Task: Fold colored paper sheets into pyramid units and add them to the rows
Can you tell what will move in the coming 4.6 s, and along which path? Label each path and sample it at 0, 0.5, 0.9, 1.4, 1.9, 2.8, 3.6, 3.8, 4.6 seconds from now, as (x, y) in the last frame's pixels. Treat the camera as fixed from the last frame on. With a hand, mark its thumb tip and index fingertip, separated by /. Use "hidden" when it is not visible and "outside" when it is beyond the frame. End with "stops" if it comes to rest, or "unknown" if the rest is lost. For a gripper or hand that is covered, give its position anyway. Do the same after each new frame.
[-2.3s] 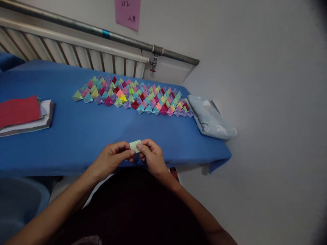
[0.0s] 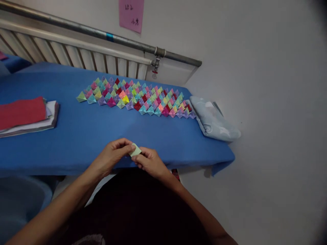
left hand: (136, 146)/(133, 149) (137, 145)/(134, 147) (138, 152)/(136, 148) (135, 151)/(137, 148) (133, 155)/(139, 155) (135, 154)/(136, 154) (136, 148)/(132, 153) (135, 148)/(132, 152) (135, 147)/(129, 151)
right hand: (132, 157)/(134, 160) (136, 155)/(137, 158) (138, 153)/(140, 147) (142, 152)/(137, 153) (142, 157)/(136, 155) (139, 155)/(138, 155) (142, 151)/(142, 155) stops

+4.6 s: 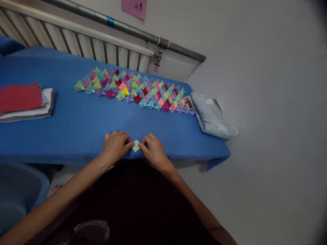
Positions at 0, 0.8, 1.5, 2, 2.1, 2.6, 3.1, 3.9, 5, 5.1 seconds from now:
light green folded paper: (136, 146) (137, 145) (137, 147) (137, 147) (136, 147) (142, 139) (140, 144) stops
left hand: (134, 140)/(128, 144) (127, 150)/(138, 145) (131, 147)/(137, 146) (132, 140)/(137, 142) (131, 142)/(136, 143) (143, 144)/(138, 142) (139, 142)/(138, 144) (135, 144)/(135, 148) (136, 142)/(134, 145) (136, 141)/(134, 145)

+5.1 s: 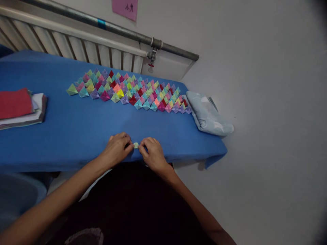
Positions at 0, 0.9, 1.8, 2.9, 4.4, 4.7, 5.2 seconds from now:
left hand: (132, 144)/(130, 147) (132, 148)/(135, 148) (124, 153)/(133, 148) (124, 152)/(133, 148) (129, 146)/(129, 147) (128, 144)/(129, 147) (125, 143)/(125, 145)
right hand: (140, 145)/(140, 149) (139, 144)/(142, 148) (139, 144)/(139, 146) (139, 146)/(139, 146) (134, 145)/(131, 145) (133, 145)/(129, 145) (136, 144)/(133, 146)

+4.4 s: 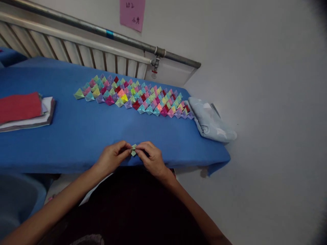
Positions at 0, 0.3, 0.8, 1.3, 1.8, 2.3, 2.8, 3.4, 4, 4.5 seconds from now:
left hand: (131, 150)/(132, 151) (131, 148)/(131, 151) (127, 147)/(128, 148) (132, 147)/(131, 148) (133, 148)/(133, 142) (131, 146)/(132, 140) (131, 148)/(136, 141) (131, 146)/(131, 148) (133, 147)/(134, 147) (135, 149)/(134, 148)

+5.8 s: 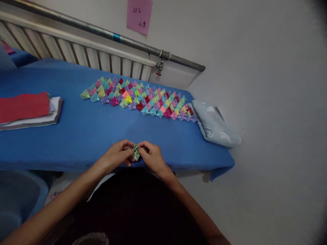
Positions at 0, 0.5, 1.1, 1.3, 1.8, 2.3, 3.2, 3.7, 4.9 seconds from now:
left hand: (136, 151)/(136, 148) (137, 153)/(136, 147) (136, 153)/(134, 147) (136, 152)/(134, 148) (135, 149)/(135, 148) (134, 150)/(134, 147) (130, 148)/(130, 149) (132, 148)/(130, 149) (124, 149)/(126, 149)
right hand: (138, 148)/(135, 150) (138, 147)/(135, 149) (137, 146)/(134, 149) (135, 148)/(133, 149) (137, 148)/(133, 149) (137, 150)/(133, 148) (136, 146)/(138, 149) (135, 146)/(138, 148) (143, 148)/(139, 143)

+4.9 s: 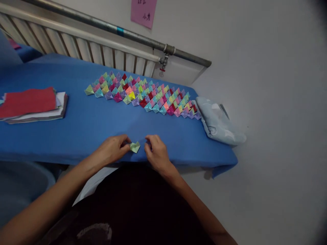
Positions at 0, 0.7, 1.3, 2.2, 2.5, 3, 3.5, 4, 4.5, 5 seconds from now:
light green folded paper: (135, 147) (135, 149) (138, 147) (141, 143) stops
left hand: (128, 144)/(130, 144) (133, 146)/(136, 146) (133, 144)/(135, 147) (137, 139)/(138, 141) (139, 139)/(140, 141) (138, 139)/(139, 140) (138, 140)/(140, 138) (132, 147)/(141, 145) (134, 146)/(141, 147) (132, 147)/(141, 148)
right hand: (147, 143)/(142, 139) (138, 149)/(137, 143) (143, 145)/(142, 148) (146, 141)/(144, 143) (146, 140)/(144, 143) (145, 139)/(144, 142) (145, 141)/(145, 142) (150, 149)/(143, 148) (150, 149)/(140, 146) (150, 149)/(140, 148)

